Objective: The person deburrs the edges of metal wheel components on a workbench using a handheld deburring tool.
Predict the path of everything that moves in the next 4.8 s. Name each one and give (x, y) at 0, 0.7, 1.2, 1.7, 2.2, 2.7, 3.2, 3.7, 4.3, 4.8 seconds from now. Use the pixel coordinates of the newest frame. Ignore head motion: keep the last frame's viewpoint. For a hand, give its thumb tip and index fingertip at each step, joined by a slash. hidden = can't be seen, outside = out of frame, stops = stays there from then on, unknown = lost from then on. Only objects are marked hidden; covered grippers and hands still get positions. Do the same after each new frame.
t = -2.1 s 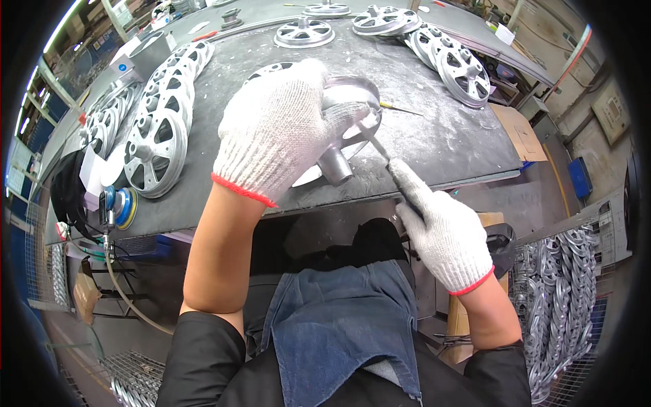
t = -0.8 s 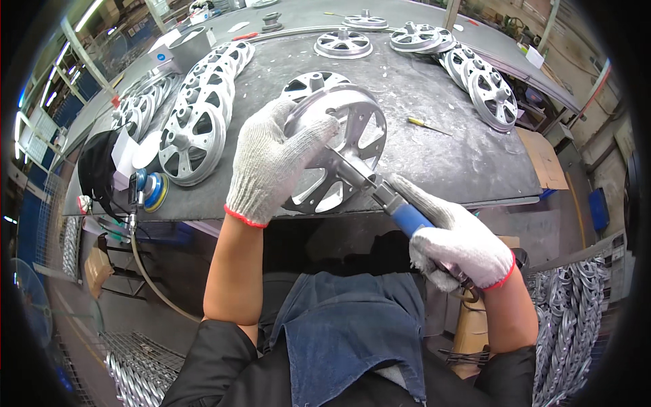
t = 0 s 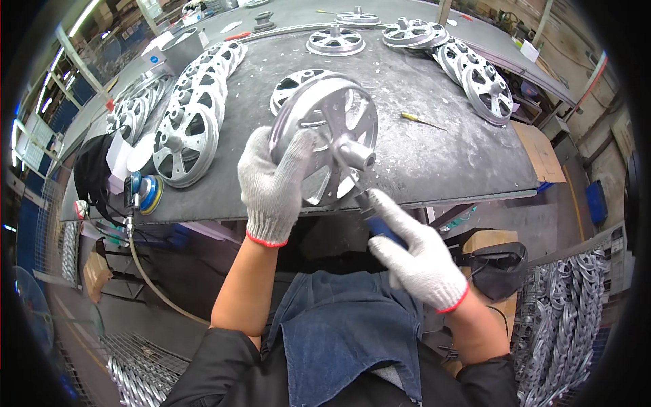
silver spoked metal wheel: (325, 140) (298, 143) (312, 146) (309, 148) (311, 148) (313, 135) (290, 145) (284, 148) (307, 135) (313, 133)
blue pneumatic deburring file: (370, 214) (377, 232) (359, 225) (359, 231) (357, 238) (350, 239) (354, 244) (349, 239) (367, 229) (357, 248)
left hand: (304, 135)/(300, 134) (266, 104)/(269, 109) (289, 118)/(290, 113) (290, 125)/(289, 121) (296, 125)/(298, 133) (291, 126)/(298, 132) (260, 121)/(273, 103) (262, 133)/(259, 113) (295, 149)/(284, 127) (318, 141)/(305, 131)
right hand: (374, 247)/(372, 197) (377, 280)/(379, 214) (367, 254)/(358, 207) (367, 264)/(357, 222) (368, 271)/(357, 222) (352, 274)/(348, 222) (362, 290)/(356, 232) (358, 271)/(346, 232) (367, 260)/(368, 211) (363, 276)/(361, 234)

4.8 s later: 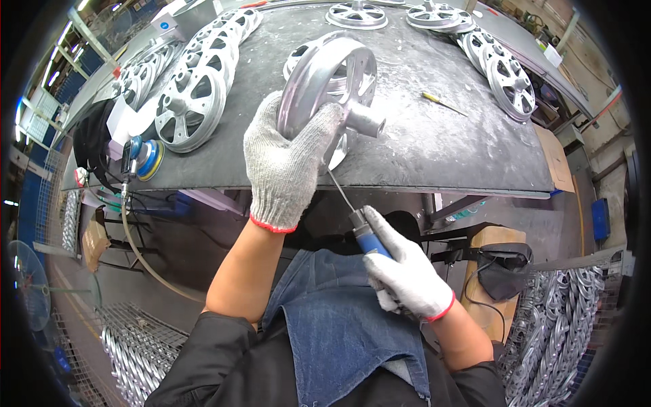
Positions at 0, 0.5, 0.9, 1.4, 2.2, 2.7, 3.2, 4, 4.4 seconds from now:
silver spoked metal wheel: (328, 100) (317, 118) (321, 127) (316, 120) (308, 123) (325, 111) (335, 103) (360, 97) (384, 106)
blue pneumatic deburring file: (363, 230) (381, 220) (378, 232) (393, 208) (362, 215) (391, 184) (404, 177) (433, 149) (423, 198)
left hand: (333, 108)/(318, 97) (306, 61)/(274, 37) (313, 89)/(286, 76) (284, 80)/(260, 69) (283, 76)/(270, 81) (330, 73)/(301, 71) (357, 56)/(323, 50) (371, 44)/(347, 60) (385, 58)/(362, 73)
right hand: (368, 261)/(368, 214) (374, 254)/(383, 196) (380, 255)/(389, 204) (384, 238)/(399, 181) (358, 249)/(368, 193) (383, 225)/(390, 168) (401, 211)/(407, 161) (436, 179)/(438, 129) (446, 220)/(417, 177)

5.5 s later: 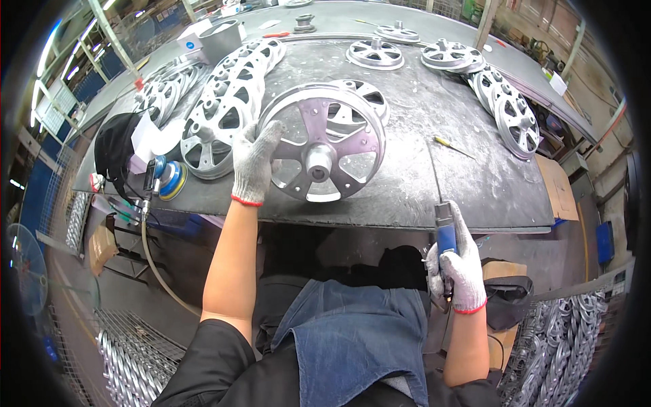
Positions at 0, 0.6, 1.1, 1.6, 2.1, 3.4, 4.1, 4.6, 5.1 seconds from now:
silver spoked metal wheel: (321, 144) (333, 155) (345, 149) (357, 133) (352, 133) (359, 147) (353, 160) (325, 161) (316, 138)
blue pneumatic deburring file: (445, 224) (407, 224) (391, 223) (422, 211) (407, 217) (387, 219) (385, 239) (349, 269) (351, 235)
left hand: (278, 122)/(278, 126) (329, 139)/(318, 122) (351, 125)/(327, 120) (389, 101)/(367, 98) (376, 94)/(353, 91) (330, 92)/(322, 101) (366, 131)/(345, 143) (313, 129)/(308, 152) (276, 130)/(286, 147)
right hand: (442, 258)/(448, 205) (396, 256)/(409, 207) (394, 247)/(392, 208) (418, 236)/(423, 196) (401, 238)/(410, 200) (378, 258)/(392, 189) (388, 276)/(387, 220) (352, 305)/(351, 249) (345, 278)/(351, 220)

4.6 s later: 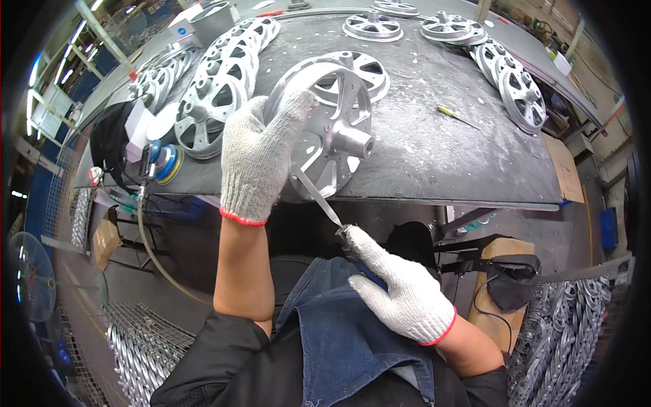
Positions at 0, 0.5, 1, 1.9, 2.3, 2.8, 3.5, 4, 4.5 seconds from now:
silver spoked metal wheel: (319, 130) (309, 108) (303, 125) (288, 152) (278, 167) (287, 162) (315, 136) (332, 111) (365, 100)
blue pneumatic deburring file: (350, 244) (351, 208) (358, 225) (366, 261) (417, 232) (478, 138) (469, 139) (460, 179) (420, 217)
left hand: (304, 97)/(301, 122) (266, 102)/(278, 119) (300, 88)/(291, 84) (276, 185)/(258, 140) (245, 199)/(239, 168) (259, 207)/(256, 171) (272, 164)/(272, 120) (287, 108)/(301, 90) (356, 68)/(358, 57)
right hand: (354, 283)/(351, 223) (346, 255)/(350, 192) (363, 254)/(350, 215) (374, 286)/(369, 238) (430, 263)/(412, 215) (478, 141)/(470, 141) (458, 144)/(460, 151) (452, 207)/(464, 156) (414, 256)/(420, 197)

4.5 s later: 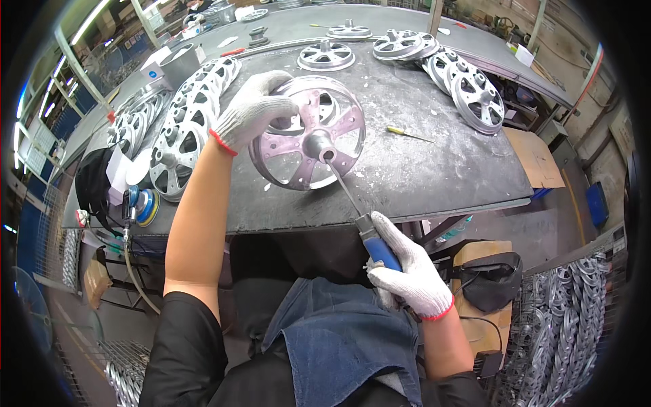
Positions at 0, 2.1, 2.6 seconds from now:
silver spoked metal wheel: (308, 134) (410, 125) (384, 133)
blue pneumatic deburring file: (371, 237) (433, 234) (425, 229)
left hand: (296, 106)/(299, 94) (469, 137)/(473, 129) (459, 133)/(454, 129)
right hand: (369, 275)/(371, 218) (451, 243)/(440, 215) (416, 248)/(427, 204)

